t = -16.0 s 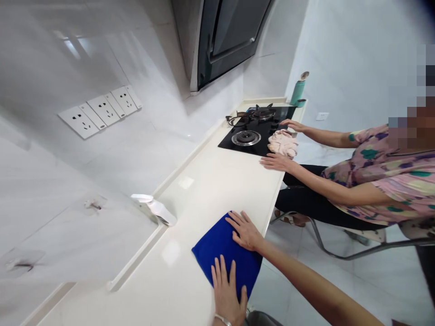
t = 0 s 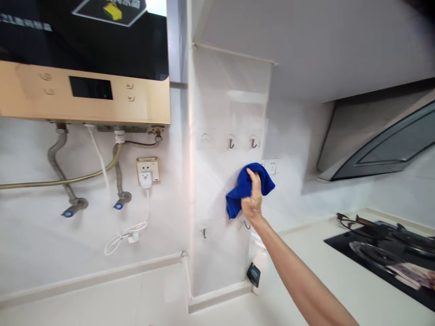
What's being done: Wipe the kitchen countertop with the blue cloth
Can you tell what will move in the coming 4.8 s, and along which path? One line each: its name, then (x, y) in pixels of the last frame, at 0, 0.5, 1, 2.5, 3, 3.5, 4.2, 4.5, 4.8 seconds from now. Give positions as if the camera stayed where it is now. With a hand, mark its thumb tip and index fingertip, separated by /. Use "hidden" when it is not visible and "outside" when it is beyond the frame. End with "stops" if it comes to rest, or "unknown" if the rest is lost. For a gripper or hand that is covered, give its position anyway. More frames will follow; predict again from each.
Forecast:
blue cloth: (247, 186) (238, 273) outside outside outside outside outside stops

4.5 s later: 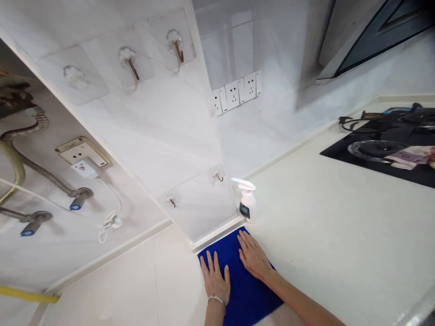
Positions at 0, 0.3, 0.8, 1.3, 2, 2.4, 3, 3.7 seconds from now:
blue cloth: (237, 278) (237, 277) (236, 272) (237, 272) (237, 277) (236, 274) (247, 310) (252, 314)
left hand: (224, 267)/(214, 252) (222, 266)/(214, 250) (220, 265)/(209, 251) (220, 265)/(209, 252) (223, 266)/(210, 251) (220, 268)/(209, 254) (230, 311)/(213, 295) outside/(224, 314)
right hand: (241, 249)/(237, 234) (240, 248)/(237, 233) (241, 247)/(239, 231) (241, 246)/(241, 229) (240, 246)/(240, 228) (240, 247)/(240, 230) (244, 275)/(240, 253) (263, 306)/(259, 274)

